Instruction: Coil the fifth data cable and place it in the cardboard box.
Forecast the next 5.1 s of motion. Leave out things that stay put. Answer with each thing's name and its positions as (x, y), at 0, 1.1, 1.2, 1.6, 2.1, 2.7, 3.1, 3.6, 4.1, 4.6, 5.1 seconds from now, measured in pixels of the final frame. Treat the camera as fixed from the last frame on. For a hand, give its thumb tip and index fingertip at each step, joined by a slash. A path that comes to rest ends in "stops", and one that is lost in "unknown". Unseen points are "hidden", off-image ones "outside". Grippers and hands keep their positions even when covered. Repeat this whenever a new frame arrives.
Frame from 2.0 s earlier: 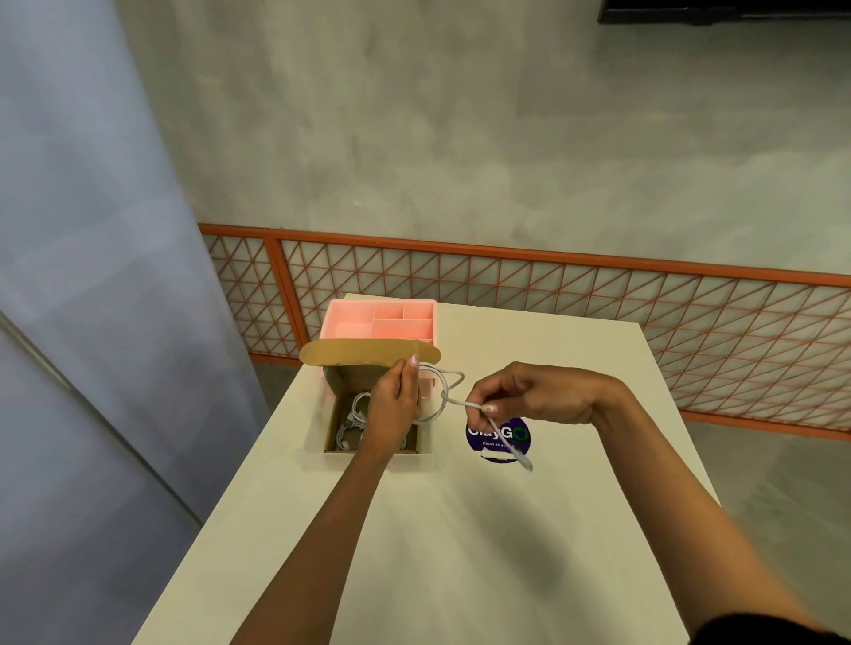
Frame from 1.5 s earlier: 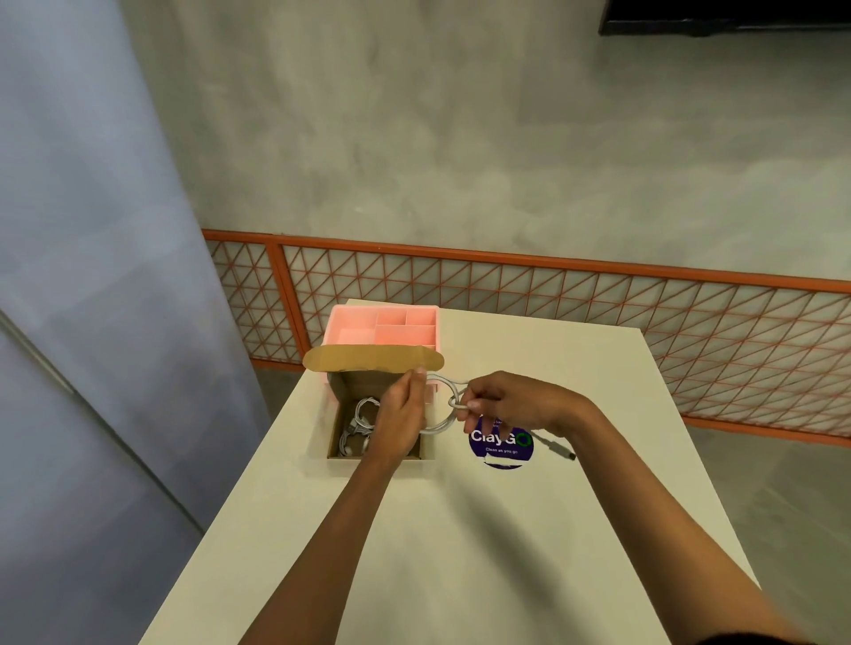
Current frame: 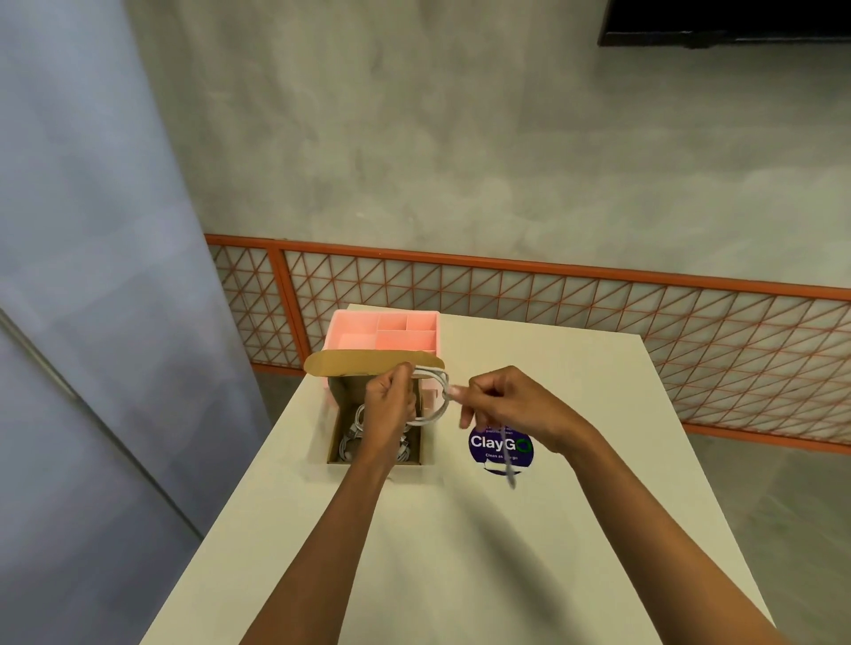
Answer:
white data cable: (441, 396) (437, 399) (442, 398) (449, 394) (462, 405) (440, 388) (456, 403) (441, 392) (436, 388) (422, 402) (444, 387)
left hand: (409, 365)/(418, 383) (418, 365)/(433, 393) (420, 366)/(433, 396) (416, 366)/(429, 383) (440, 378)/(450, 401) (432, 367)/(432, 375) (455, 385)/(451, 394) (437, 376)/(439, 387) (432, 375)/(429, 388) (414, 381)/(411, 384) (423, 370)/(429, 383)
right hand: (449, 389)/(462, 419) (467, 394)/(419, 391) (463, 379)/(430, 385) (490, 340)/(462, 354) (502, 330)/(485, 349) (489, 395)/(492, 407) (492, 356)/(487, 359) (441, 389)/(430, 388) (451, 393)/(444, 386) (456, 411)/(433, 406) (523, 331)/(506, 342)

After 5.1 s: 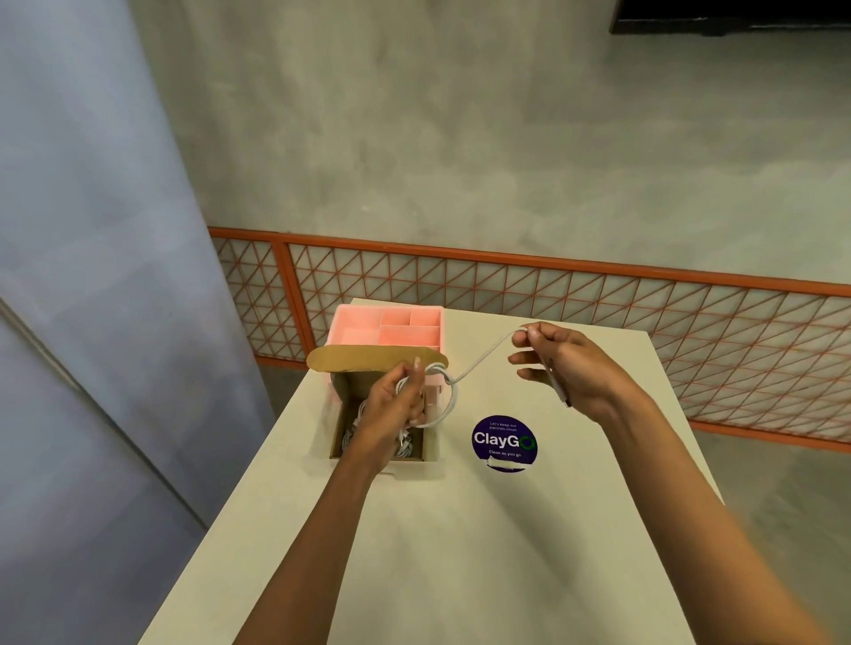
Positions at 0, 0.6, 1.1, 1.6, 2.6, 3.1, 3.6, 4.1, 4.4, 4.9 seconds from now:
white data cable: (447, 386) (470, 404) (472, 408) (471, 411) (458, 404) (455, 404) (449, 403) (430, 405) (424, 416) (441, 401)
left hand: (425, 368)/(432, 381) (455, 375)/(446, 417) (459, 395)/(467, 408) (456, 386)/(467, 408) (460, 382)/(467, 382) (456, 381)/(464, 385) (448, 380)/(454, 384) (432, 379)/(436, 388) (422, 391)/(423, 396) (419, 381)/(435, 379)
right hand: (527, 329)/(509, 341) (516, 315)/(501, 334) (517, 315)/(504, 338) (534, 311)/(519, 329) (500, 360)/(491, 362) (477, 378)/(481, 374) (441, 420)/(449, 398) (452, 429)/(429, 424) (456, 430)/(430, 434) (515, 382)/(493, 387)

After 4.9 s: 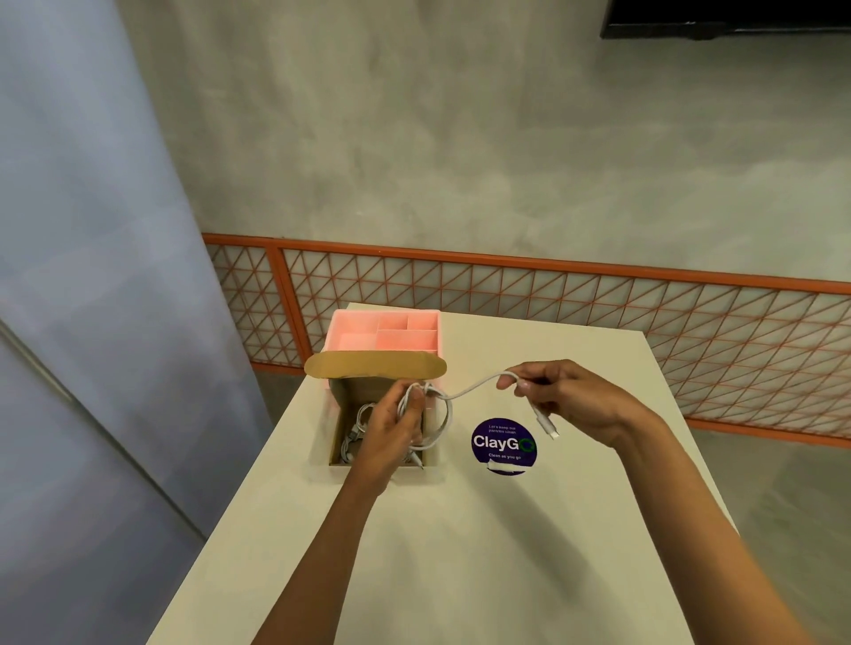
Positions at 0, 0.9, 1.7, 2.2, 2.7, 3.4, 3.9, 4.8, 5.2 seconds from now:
white data cable: (441, 406) (458, 415) (450, 412) (443, 416) (433, 421) (452, 409) (455, 410) (458, 407) (451, 405)
left hand: (419, 386)/(435, 384) (459, 407)/(460, 396) (450, 392)/(449, 385) (437, 390)/(436, 386) (427, 393)/(434, 397) (450, 397)/(466, 377) (450, 393)/(459, 385) (458, 387)/(464, 380) (445, 379)/(449, 372)
right hand: (516, 386)/(494, 391) (522, 364)/(504, 363) (451, 417)/(454, 398) (461, 449)/(454, 431) (460, 448)/(430, 428) (508, 391)/(484, 389) (508, 400)/(497, 391) (463, 405)/(449, 406) (457, 427)/(468, 410)

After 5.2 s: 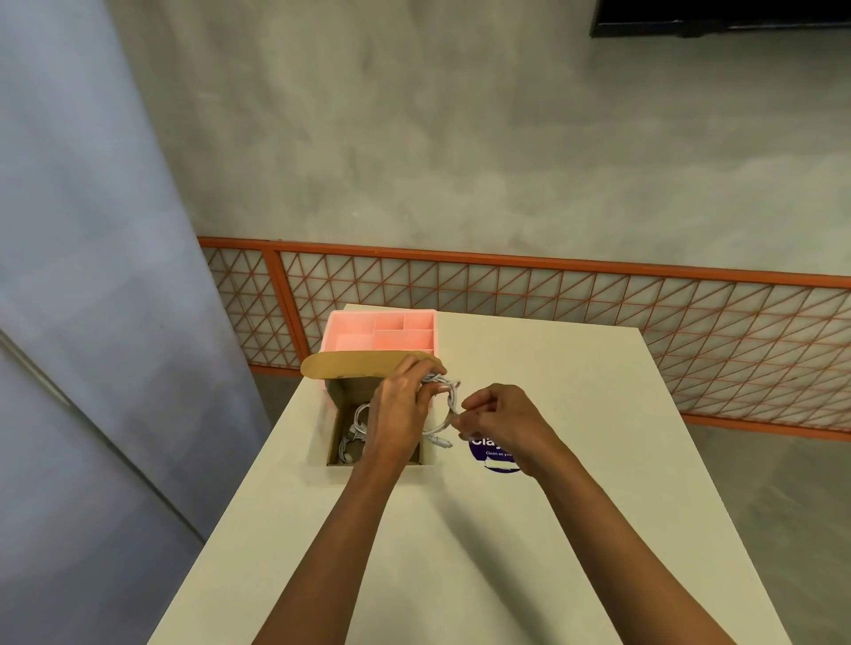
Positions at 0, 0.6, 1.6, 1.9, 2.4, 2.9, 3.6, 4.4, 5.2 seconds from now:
white data cable: (445, 403) (437, 398) (452, 383) (442, 378) (448, 378) (451, 384) (443, 389) (455, 434) (373, 425)
left hand: (439, 377)/(442, 370) (439, 376)/(441, 367) (465, 400)/(445, 355) (430, 378)/(441, 378) (440, 374)/(443, 378) (438, 380)/(449, 383) (420, 377)/(437, 375) (440, 423)/(447, 428) (363, 424)/(356, 423)
right hand: (451, 424)/(462, 408) (470, 428)/(465, 420) (463, 390)/(464, 382) (455, 386)/(458, 385) (453, 390)/(448, 415) (455, 400)/(458, 386) (450, 396)/(450, 386) (462, 427)/(458, 430) (400, 426)/(396, 424)

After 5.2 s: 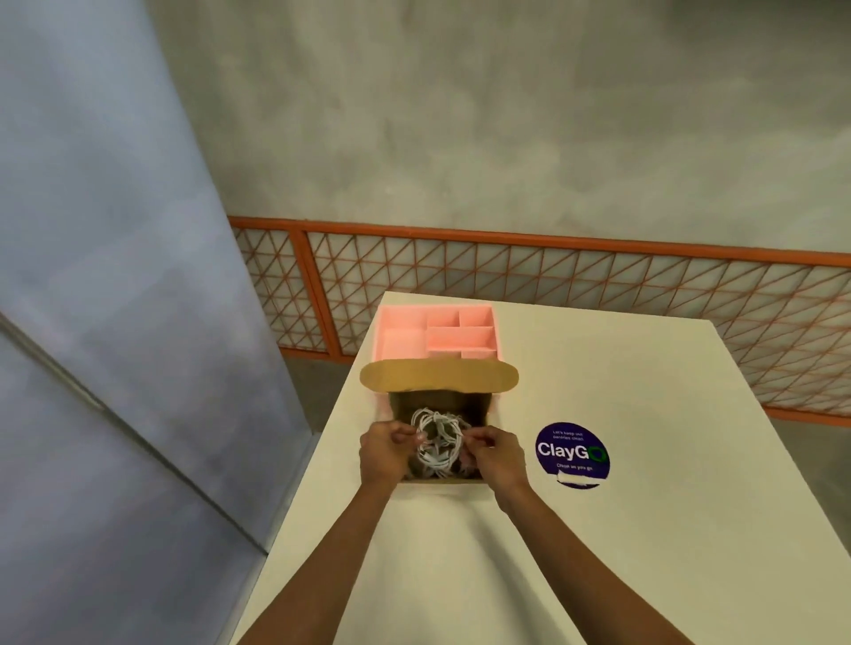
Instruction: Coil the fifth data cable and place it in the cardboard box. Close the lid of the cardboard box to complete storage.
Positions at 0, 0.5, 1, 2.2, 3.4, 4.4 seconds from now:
brown cardboard box: (440, 418) (440, 418) (440, 418) (439, 430) (437, 435) (433, 438)
left hand: (428, 437)/(419, 435) (421, 425)/(417, 431) (403, 422)/(397, 425) (391, 435)/(387, 406) (405, 459)/(398, 456) (426, 458)/(416, 431)
right hand: (470, 440)/(463, 437) (461, 428)/(456, 422) (483, 431)/(485, 423) (477, 443)/(483, 385) (476, 469)/(481, 449) (488, 460)/(485, 447)

